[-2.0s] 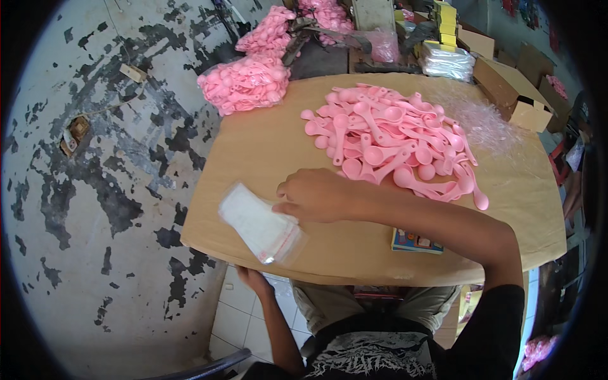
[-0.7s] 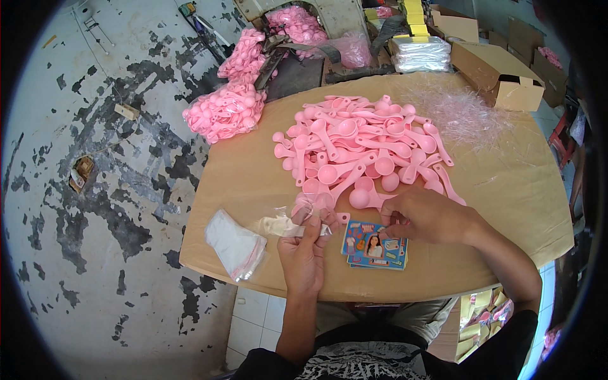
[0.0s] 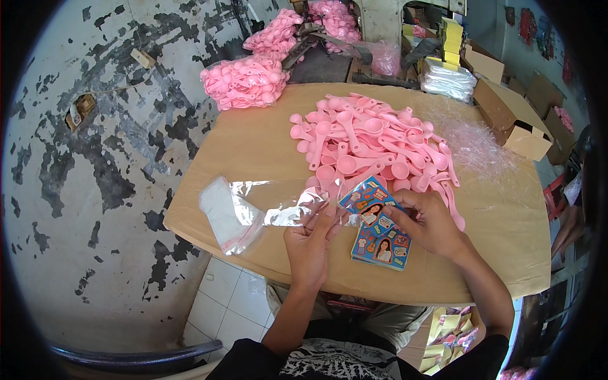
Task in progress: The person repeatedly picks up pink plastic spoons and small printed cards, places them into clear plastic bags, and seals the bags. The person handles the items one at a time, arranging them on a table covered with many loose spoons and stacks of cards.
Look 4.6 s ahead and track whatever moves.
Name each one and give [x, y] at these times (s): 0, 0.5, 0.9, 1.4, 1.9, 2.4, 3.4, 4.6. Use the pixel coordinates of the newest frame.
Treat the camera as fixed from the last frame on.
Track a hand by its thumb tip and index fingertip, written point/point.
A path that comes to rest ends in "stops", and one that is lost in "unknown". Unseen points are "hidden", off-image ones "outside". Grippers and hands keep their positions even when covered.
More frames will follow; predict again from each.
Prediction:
clear plastic bag: [290, 202] [325, 201] [357, 224] [369, 230] [359, 234] stops
blue printed card with yellow back: [371, 205] [360, 223] [353, 227] [353, 231] [323, 245] [325, 242] [325, 242] [331, 242]
pink plastic spoon: [449, 161] [449, 161] [449, 161] [449, 161] [449, 161] [463, 149] [485, 169] [381, 220]
left hand: [329, 208]/[327, 195] [364, 227]/[365, 214] [332, 213]/[348, 191] [331, 222]/[328, 187] [363, 260]/[339, 197] [369, 247]/[342, 196] [365, 244]/[345, 196] [380, 240]/[359, 202]
right hand: [388, 212]/[383, 208] [382, 226]/[377, 219] [376, 230]/[364, 219] [381, 229]/[375, 220] [459, 172]/[460, 171] [471, 157]/[472, 158] [495, 156]/[495, 156] [416, 223]/[406, 211]

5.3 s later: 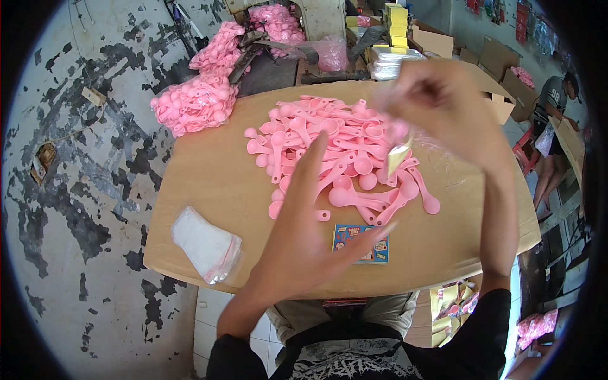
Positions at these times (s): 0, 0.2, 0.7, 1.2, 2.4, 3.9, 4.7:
clear plastic bag: [397, 142] [361, 160] [368, 190] [341, 219] [378, 236] [385, 253] [389, 254]
blue printed card with yellow back: [398, 158] [363, 183] [369, 216] [339, 252] [374, 255] [383, 263] [384, 271]
pink plastic spoon: [397, 135] [358, 149] [359, 188] [334, 221] [375, 231] [389, 237] [390, 238]
left hand: [374, 219]/[326, 136] [385, 162]/[377, 130] [353, 169]/[361, 159] [323, 188]/[335, 170] [366, 201]/[377, 182] [365, 230]/[384, 217] [385, 247]/[387, 214]
right hand: [378, 108]/[407, 114] [357, 94]/[364, 89] [370, 132]/[366, 132] [344, 173]/[338, 155] [393, 226]/[384, 207] [423, 247]/[404, 247] [394, 250]/[396, 216]

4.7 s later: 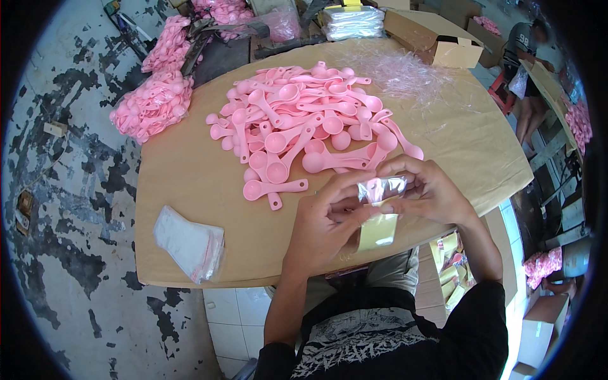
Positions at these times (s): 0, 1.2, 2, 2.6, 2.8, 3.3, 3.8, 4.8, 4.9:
clear plastic bag: [189, 244] [185, 244] [246, 212] [245, 210] [245, 207] [271, 190] [303, 211] [261, 222] [261, 222]
blue printed card with yellow back: [351, 210] [351, 210] [351, 210] [331, 176] [330, 180] [320, 199] [309, 213] [255, 238] [256, 238]
left hand: [373, 206]/[368, 170] [215, 272]/[201, 257] [277, 203]/[280, 175] [274, 204]/[266, 188] [284, 201]/[272, 184] [330, 205]/[322, 189] [341, 208]/[308, 168] [297, 223]/[256, 186] [297, 223]/[256, 187]
right hand: [384, 207]/[378, 171] [199, 231]/[208, 220] [359, 202]/[353, 182] [352, 176]/[347, 167] [348, 180]/[343, 171] [348, 199]/[336, 184] [333, 205]/[324, 193] [407, 95]/[397, 102] [405, 101]/[393, 110]

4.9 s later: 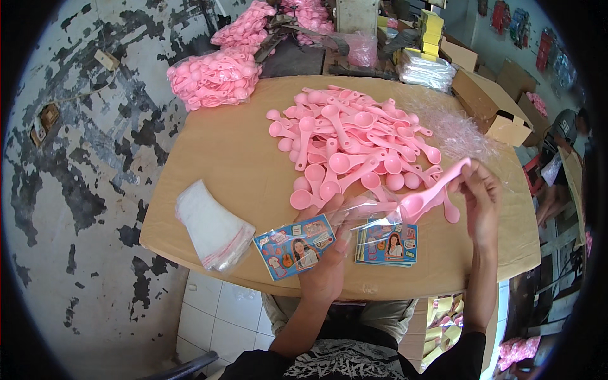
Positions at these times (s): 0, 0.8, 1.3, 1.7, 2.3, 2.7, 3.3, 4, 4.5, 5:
clear plastic bag: [325, 235] [368, 203] [315, 202] [327, 241] [333, 256] [333, 254] [337, 257] [309, 226] [343, 223] [348, 236]
blue printed card with yellow back: [296, 246] [348, 210] [325, 239] [331, 269] [326, 284] [323, 289] [325, 288] [311, 256] [340, 252] [347, 250]
pink plastic spoon: [432, 191] [364, 206] [309, 220] [322, 240] [324, 252] [325, 259] [316, 245] [307, 228] [340, 225] [346, 219]
left hand: [345, 245]/[314, 197] [301, 252]/[312, 192] [337, 231]/[334, 200] [308, 221]/[318, 197] [321, 237]/[326, 216] [322, 236]/[328, 209] [323, 243]/[329, 211] [281, 199]/[303, 186] [314, 206]/[331, 192] [325, 214]/[337, 197]
right hand: [465, 166]/[452, 171] [420, 190]/[414, 186] [331, 183]/[328, 149] [337, 205]/[328, 183] [339, 223]/[343, 211] [351, 199]/[354, 183] [343, 214]/[346, 202] [472, 104]/[464, 94] [352, 215]/[342, 200] [361, 215]/[349, 202]

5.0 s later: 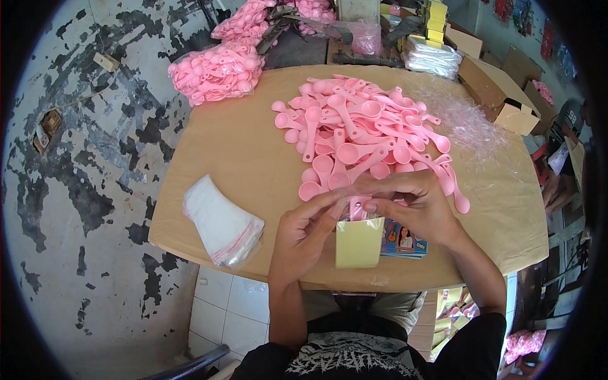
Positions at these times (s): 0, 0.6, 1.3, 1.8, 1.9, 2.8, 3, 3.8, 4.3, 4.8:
clear plastic bag: [359, 228] [356, 231] [512, 281] [488, 335] hidden hidden hidden hidden hidden hidden
blue printed card with yellow back: [359, 242] [356, 243] [510, 290] [488, 339] hidden hidden hidden hidden hidden hidden
pink plastic spoon: [357, 211] [356, 213] [518, 260] hidden hidden hidden hidden hidden hidden hidden
left hand: [336, 206]/[348, 189] [334, 217]/[337, 213] outside outside outside unknown
right hand: [373, 207]/[360, 193] [398, 208]/[380, 214] [525, 253]/[521, 251] [487, 329]/[484, 331] [491, 330]/[489, 332] [385, 218]/[372, 204] [249, 223]/[263, 209] [233, 211]/[245, 197] [235, 196]/[244, 189] [225, 207]/[242, 193]

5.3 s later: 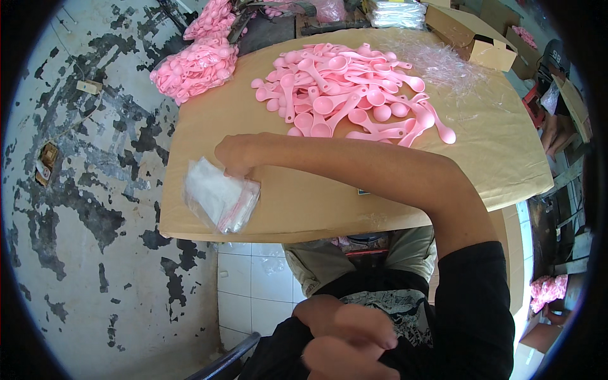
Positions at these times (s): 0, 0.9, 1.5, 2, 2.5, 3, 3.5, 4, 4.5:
clear plastic bag: [221, 194] [231, 152] [293, 87] [358, 156] [313, 152] [299, 155] [285, 157] [298, 148] [292, 153]
blue printed card with yellow back: [383, 163] [383, 163] [383, 163] [383, 163] [383, 163] [383, 155] [367, 130] [359, 134] [361, 140]
clear plastic bag: [223, 195] [251, 172] stops
right hand: [231, 178]/[240, 166] [244, 129]/[244, 137] [337, 86]/[328, 85] [378, 146]/[370, 151] [392, 170]/[378, 138] [389, 145]/[391, 140] [384, 121]/[381, 114] [378, 130]/[374, 122] [380, 134]/[378, 125]

